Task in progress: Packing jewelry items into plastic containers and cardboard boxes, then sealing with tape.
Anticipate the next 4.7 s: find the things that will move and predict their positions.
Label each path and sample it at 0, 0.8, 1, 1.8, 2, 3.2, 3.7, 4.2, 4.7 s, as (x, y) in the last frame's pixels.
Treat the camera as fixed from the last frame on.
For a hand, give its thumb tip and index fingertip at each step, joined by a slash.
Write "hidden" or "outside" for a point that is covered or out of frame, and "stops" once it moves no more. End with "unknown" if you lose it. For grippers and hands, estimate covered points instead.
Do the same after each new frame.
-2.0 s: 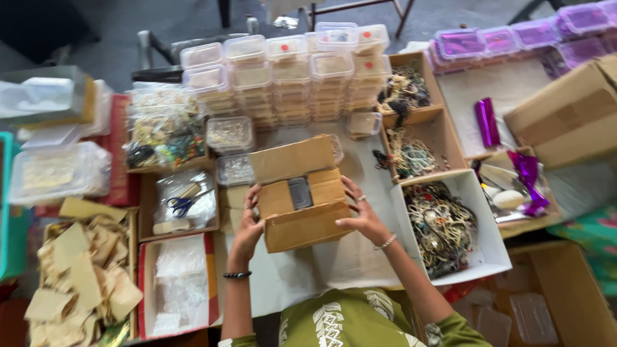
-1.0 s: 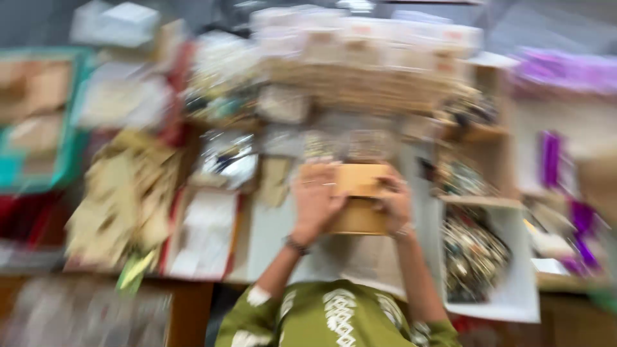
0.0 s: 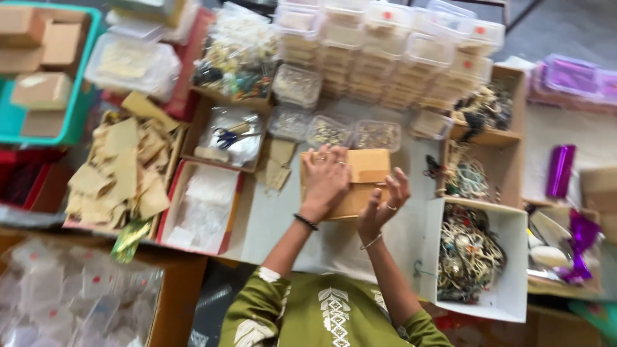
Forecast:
small brown cardboard box: (349, 183) (350, 180) (350, 177) (329, 209) (334, 203) (250, 250) (271, 252) stops
clear plastic container of gold pieces: (329, 133) (329, 133) (329, 133) (329, 133) (329, 133) (329, 133) (329, 133) (329, 133) (329, 165)
left hand: (349, 167)/(343, 148) (316, 202)/(302, 179) (305, 183)/(289, 163) (329, 218)/(320, 181) (330, 209)/(319, 177) (221, 209)/(218, 216) (229, 183)/(232, 181) (338, 142)/(352, 105) (335, 154)/(334, 139)
right hand: (379, 188)/(390, 176) (351, 179)/(372, 150) (370, 161)/(392, 133) (401, 208)/(402, 178) (405, 199)/(404, 171) (287, 305)/(302, 265) (380, 149)/(396, 136) (395, 144)/(389, 143) (393, 145)/(389, 144)

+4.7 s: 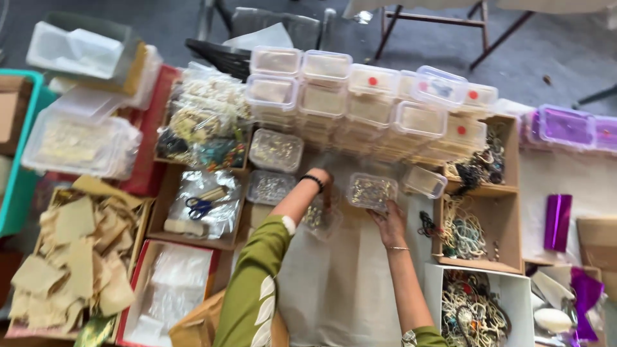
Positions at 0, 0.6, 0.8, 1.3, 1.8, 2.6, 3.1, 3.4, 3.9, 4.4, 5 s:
clear plastic container of jewelry: (372, 192) (328, 170) (327, 168) (329, 168) (329, 168) (329, 168) hidden hidden hidden hidden hidden
clear plastic container of gold pieces: (319, 218) (322, 273) (325, 266) (326, 268) (289, 198) (274, 183) (274, 183) (274, 183) hidden hidden hidden
clear plastic container of jewelry: hidden (332, 245) (334, 243) (329, 245) (323, 251) (358, 195) (324, 161) (337, 158) stops
clear plastic container of jewelry: hidden hidden hidden hidden hidden (322, 246) (322, 246) (317, 247) (294, 198) (282, 176) (282, 176)
clear container with beige card: (424, 182) (424, 182) (424, 182) (424, 182) (424, 182) (424, 182) (424, 182) (424, 182) (424, 182) (424, 182) (410, 167)
left hand: (326, 210)/(324, 189) (332, 264)/(329, 232) (337, 256)/(332, 230) (320, 243)/(323, 230) (314, 241)/(318, 231) (282, 210)/(270, 197) (253, 191)/(252, 189) (258, 196)/(251, 191) (243, 176)/(238, 181) (309, 204)/(300, 191) (304, 201)/(294, 190)
right hand: (387, 199)/(382, 196) (342, 176)/(340, 174) (339, 177)/(340, 175) (344, 270)/(355, 254) (325, 205)/(338, 191) (372, 210)/(367, 206) (344, 168)/(348, 159) (317, 268)/(316, 237) (304, 245)/(303, 208) (399, 213)/(411, 204) (419, 175)/(429, 180)

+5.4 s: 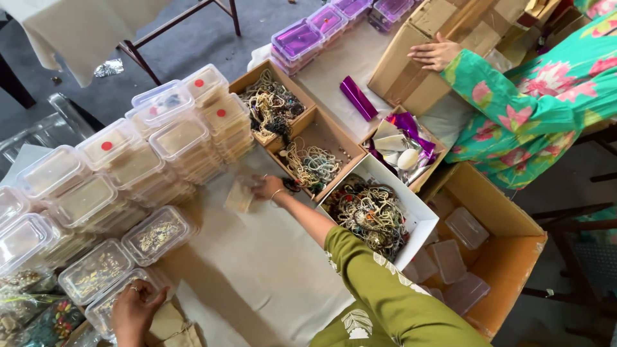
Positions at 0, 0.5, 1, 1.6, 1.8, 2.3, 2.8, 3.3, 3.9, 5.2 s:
clear container with beige card: (247, 185) (249, 232) (232, 134) (227, 115) stops
clear container with beige card: hidden (233, 190) (233, 190) (233, 184) (153, 183) (121, 159) (133, 179) stops
pale green bead necklace: (320, 167) (320, 167) (320, 167) (320, 167) (320, 167) (320, 167) (320, 167) (319, 149) (344, 172) (308, 333)
cream necklace with gold pendant: hidden hidden hidden hidden hidden hidden hidden hidden (341, 190) outside
left hand: (166, 288)/(149, 290) (155, 283)/(134, 275) (268, 226)/(240, 204) (231, 203)/(214, 183) (162, 201)/(142, 187) (119, 176)/(111, 158) (246, 246)/(241, 240) (264, 299)/(262, 291) outside outside
right hand: (251, 189)/(253, 176) (254, 219)/(250, 211) (253, 128)/(253, 123) (257, 123)/(264, 111) (295, 148)/(294, 144) (295, 198)/(297, 196) (300, 178)/(295, 156) (318, 149)/(313, 142) (346, 155)/(344, 146) (315, 181)/(338, 163)

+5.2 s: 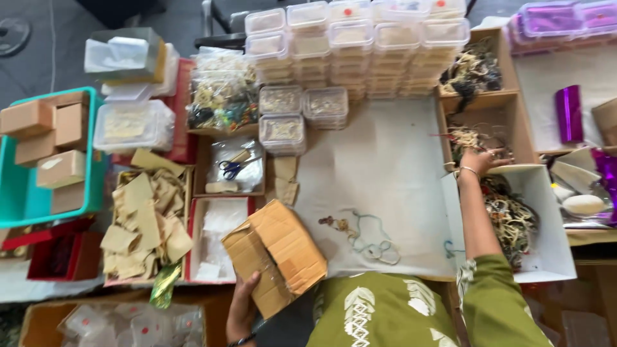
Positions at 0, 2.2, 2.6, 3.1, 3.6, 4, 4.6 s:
small brown cardboard box: (275, 257) (409, 139) (409, 139) (409, 139) (418, 130) (431, 116) (431, 124)
blue-handled scissors: (234, 168) (321, 264) hidden hidden hidden hidden hidden
cream necklace with gold pendant: (348, 231) (348, 231) (348, 231) (348, 231) (348, 231) (348, 231) (361, 227)
left hand: (257, 273)/(246, 253) (330, 260)/(328, 255) (363, 214)/(362, 198) (366, 212)/(365, 194) (398, 163)/(372, 124) (400, 147)/(386, 112) (359, 251)/(365, 239)
right hand: (462, 145)/(498, 143) (381, 256)/(377, 232) (540, 230)/(524, 221) (570, 167)/(556, 140) (429, 175)/(435, 164) (454, 153)/(450, 144) (390, 216)/(394, 199)

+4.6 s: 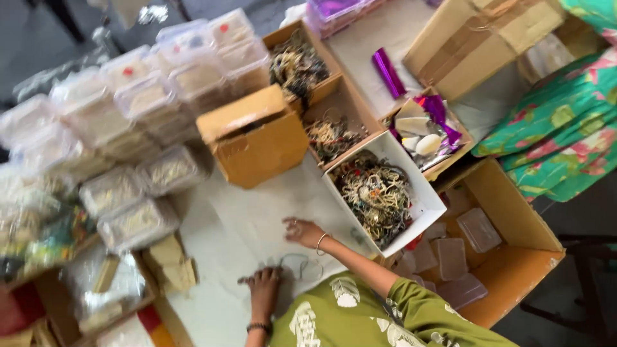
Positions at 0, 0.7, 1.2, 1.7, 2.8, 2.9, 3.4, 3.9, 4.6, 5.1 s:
blue-handled scissors: hidden hidden hidden hidden hidden hidden hidden hidden (284, 245) (289, 264)
brown packing tape roll: hidden hidden hidden hidden hidden hidden hidden hidden (322, 252) (321, 235)
pale green bead necklace: (300, 267) (284, 245) (316, 215) (340, 195) (298, 241) stops
cream necklace with gold pendant: (259, 269) (270, 261) (239, 279) (245, 269) (241, 262) (239, 266) (294, 202) stops
left hand: (279, 281)/(279, 268) (256, 266)/(255, 263) (219, 287)/(225, 297) (203, 310)/(197, 310) (260, 238)/(258, 220) (256, 236)/(255, 221) (270, 259)/(262, 252) (281, 263)/(283, 261) (252, 280)/(277, 267) (240, 274)/(229, 279)
right hand: (285, 237)/(282, 218) (290, 237)/(282, 232) (324, 192)/(317, 194) (347, 172)/(340, 165) (322, 299)/(312, 289) (321, 278)/(310, 267) (307, 255)/(299, 244) (292, 255)/(288, 248) (282, 251)/(281, 247) (317, 254)/(311, 225)

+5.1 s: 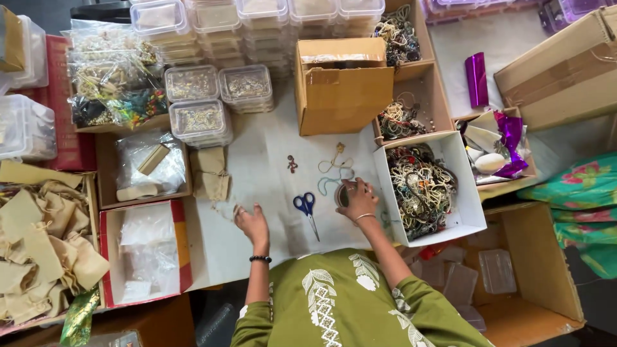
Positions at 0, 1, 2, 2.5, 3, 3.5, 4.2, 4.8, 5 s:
small brown cardboard box: (343, 87) (343, 87) (322, 103) (305, 178) (302, 165) (298, 193) (299, 205) stops
blue-handled scissors: (308, 210) (215, 236) (213, 234) (201, 231) (215, 233) stops
brown packing tape roll: (348, 196) (368, 195) (368, 195) (366, 192) (365, 189) (349, 130) (320, 137) (313, 136) (313, 140)
pale green bead necklace: (333, 181) (368, 151) (369, 154) stops
cream necklace with gold pendant: (335, 160) (356, 143) hidden hidden hidden hidden hidden hidden hidden
left hand: (258, 203)/(246, 204) (228, 238)/(200, 231) (282, 94)/(272, 76) (229, 220)/(208, 215) (261, 177)/(239, 164) (316, 156)/(309, 150) (315, 164)/(315, 146) (310, 163)/(308, 144) (313, 168)/(308, 152)
right hand: (337, 212)/(342, 183) (349, 164)/(350, 158) (370, 82)/(350, 83) (341, 166)/(348, 154) (350, 199)/(358, 176) (356, 138)/(344, 126) (321, 163)/(320, 140) (319, 161)/(316, 144) (326, 156)/(318, 143)

